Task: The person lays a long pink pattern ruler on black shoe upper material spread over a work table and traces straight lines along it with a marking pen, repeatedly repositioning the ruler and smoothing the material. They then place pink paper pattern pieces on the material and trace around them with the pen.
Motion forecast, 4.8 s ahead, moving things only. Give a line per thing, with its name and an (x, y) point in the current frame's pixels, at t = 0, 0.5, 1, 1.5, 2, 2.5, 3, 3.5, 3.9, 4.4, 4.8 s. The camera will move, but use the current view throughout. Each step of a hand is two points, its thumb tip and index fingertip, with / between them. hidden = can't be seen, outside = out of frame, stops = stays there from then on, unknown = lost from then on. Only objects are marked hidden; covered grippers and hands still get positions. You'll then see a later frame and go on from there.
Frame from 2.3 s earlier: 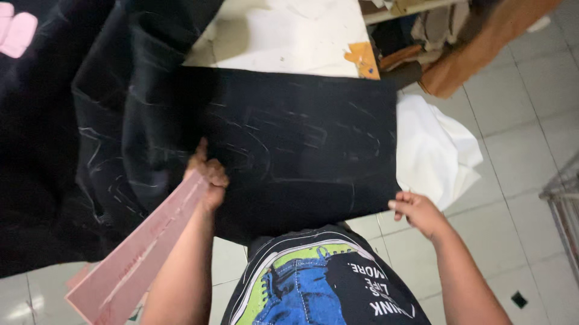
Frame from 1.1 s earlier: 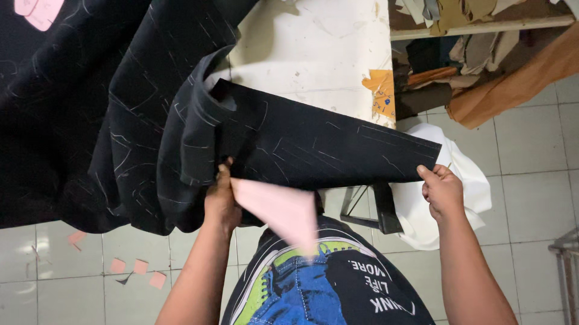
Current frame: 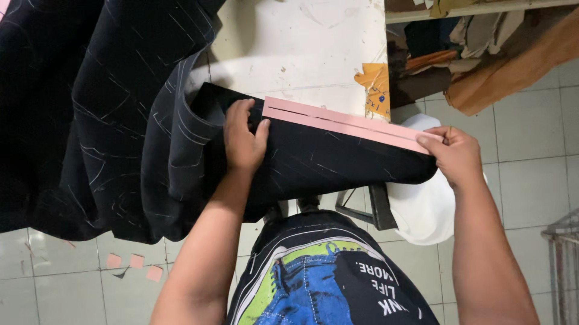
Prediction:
black shoe upper material sheet: (154, 126) (158, 124) (160, 128) (161, 127) (157, 128) (165, 134) (146, 137) (166, 140) (173, 145) (153, 136) (134, 123)
long pink pattern ruler: (351, 125) (353, 126) (356, 126) (356, 124) (382, 78) (385, 73) (446, 109) (493, 202) (491, 265) (489, 198) (401, 90)
thin yellow marking pen: hidden hidden (451, 131) hidden hidden hidden hidden (511, 259) (496, 308) (470, 243) hidden
left hand: (267, 118)/(251, 96) (271, 123)/(263, 108) (274, 126)/(266, 108) (275, 125)/(265, 104) (266, 126)/(259, 110) (265, 150)/(261, 126) (241, 222)/(239, 206) (239, 194)/(229, 164) (259, 196)/(253, 164) (269, 208)/(263, 172) (265, 215)/(269, 184)
right hand: (419, 136)/(423, 133) (421, 139)/(424, 136) (422, 142)/(424, 139) (427, 135)/(429, 132) (405, 145)/(405, 147) (415, 136)/(416, 136) (461, 177)/(464, 175) (481, 246)/(488, 246) (473, 286)/(477, 287) (443, 233)/(449, 225) (371, 175)/(378, 170)

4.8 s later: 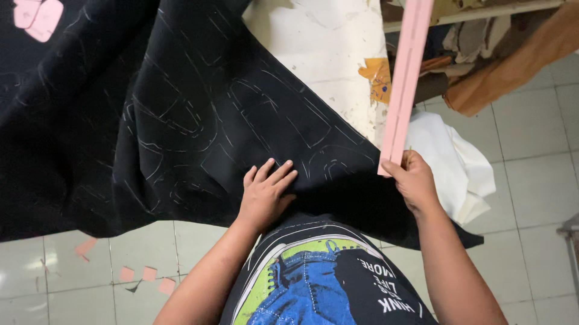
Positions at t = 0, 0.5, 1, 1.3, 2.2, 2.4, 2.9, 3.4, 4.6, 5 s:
black shoe upper material sheet: (181, 122) (161, 110) (158, 112) (157, 109) (189, 107) (186, 102) (183, 114) (175, 98) outside outside
long pink pattern ruler: (404, 86) (346, 71) (339, 78) (343, 88) (406, 207) (400, 193) (381, 182) (371, 194) (391, 96) outside
small bottle with red label: hidden hidden hidden hidden (210, 26) (210, 26) (210, 26) (210, 26) (190, 42) (143, 79)
left hand: (292, 200)/(295, 171) (281, 187)/(290, 175) (279, 187)/(282, 173) (287, 192)/(284, 176) (240, 177)/(230, 153) (239, 179)/(229, 155) (207, 170)/(203, 150) (215, 181)/(218, 162) (184, 39)/(165, 10) (148, 67)/(130, 44)
right hand: (384, 161)/(389, 157) (353, 141)/(365, 129) (360, 140)/(371, 130) (376, 144)/(385, 138) (409, 245)/(414, 247) (407, 248)/(411, 252) (386, 236)/(390, 238) (374, 236)/(378, 238) (344, 141)/(352, 132) outside

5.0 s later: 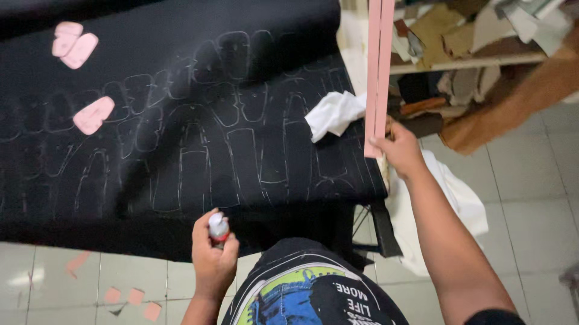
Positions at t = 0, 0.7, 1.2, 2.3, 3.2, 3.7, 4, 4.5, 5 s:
long pink pattern ruler: (378, 72) (384, 85) (280, 119) (348, 29) (325, 30) stops
small bottle with red label: (218, 228) (232, 206) (218, 195) (256, 132) (251, 144) (204, 183) (132, 246) outside outside
small crumpled white rag: (335, 114) (339, 120) (316, 133) (303, 132) (302, 137) (265, 140) (162, 160) (155, 158) (144, 150)
left hand: (231, 233)/(218, 212) (245, 207)/(231, 191) (222, 198)/(212, 182) (260, 133)/(251, 116) (256, 141)/(241, 128) (204, 184)/(186, 172) (122, 254)/(104, 241) outside outside
right hand: (369, 137)/(371, 126) (374, 133)/(374, 130) (301, 165)/(301, 157) (364, 83)/(363, 81) (318, 132)/(315, 131) (276, 131)/(278, 130) (172, 144)/(173, 136) (176, 139)/(182, 136) (164, 133)/(179, 128)

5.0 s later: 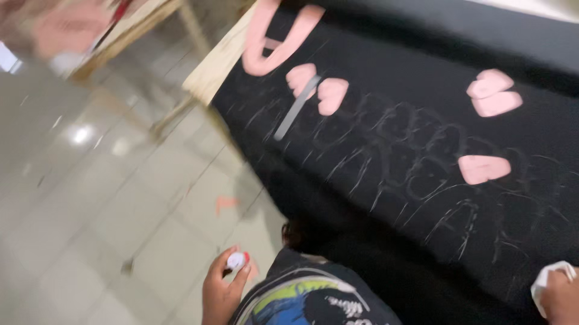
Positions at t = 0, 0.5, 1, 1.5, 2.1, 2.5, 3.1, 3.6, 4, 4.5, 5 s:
black shoe upper material sheet: (416, 153) (416, 153) (416, 153) (416, 153) (416, 153) (416, 153) (416, 153) (416, 153) (416, 153) (347, 94) (360, 102)
small bottle with red label: (237, 262) (221, 198) (207, 140) (193, 86) (169, 41) outside outside outside outside hidden hidden
small crumpled white rag: (550, 282) (350, 179) (333, 160) (334, 162) (310, 103) (193, 61) outside outside hidden hidden hidden
thin yellow marking pen: hidden hidden hidden hidden (335, 104) (245, 71) (140, 32) (187, 74) (237, 118) (322, 194) (328, 199)
left hand: (247, 263)/(235, 245) (263, 150)/(261, 130) (236, 105)/(240, 87) (206, 105)/(212, 92) (186, 63)/(181, 47) (87, 1)/outside outside outside (126, 7)/(126, 6) (205, 81)/(210, 89) (212, 70)/(197, 75)
right hand: (554, 265)/(563, 267) (367, 181)/(376, 179) (341, 163)/(348, 163) (350, 163)/(359, 166) (322, 102)/(324, 103) (190, 47)/(195, 52) (131, 33)/(141, 35) (203, 87)/(214, 93) (223, 111)/(236, 114) (329, 175)/(318, 184) (327, 180)/(316, 192)

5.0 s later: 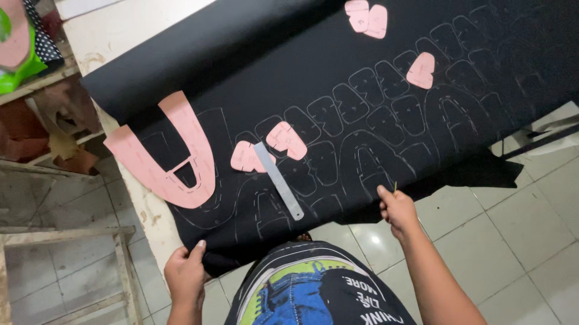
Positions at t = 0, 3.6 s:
thin yellow marking pen: (395, 189) (448, 168)
left hand: (204, 233)/(199, 253) (283, 202)/(256, 195)
right hand: (376, 180)/(382, 195) (436, 169)/(437, 178)

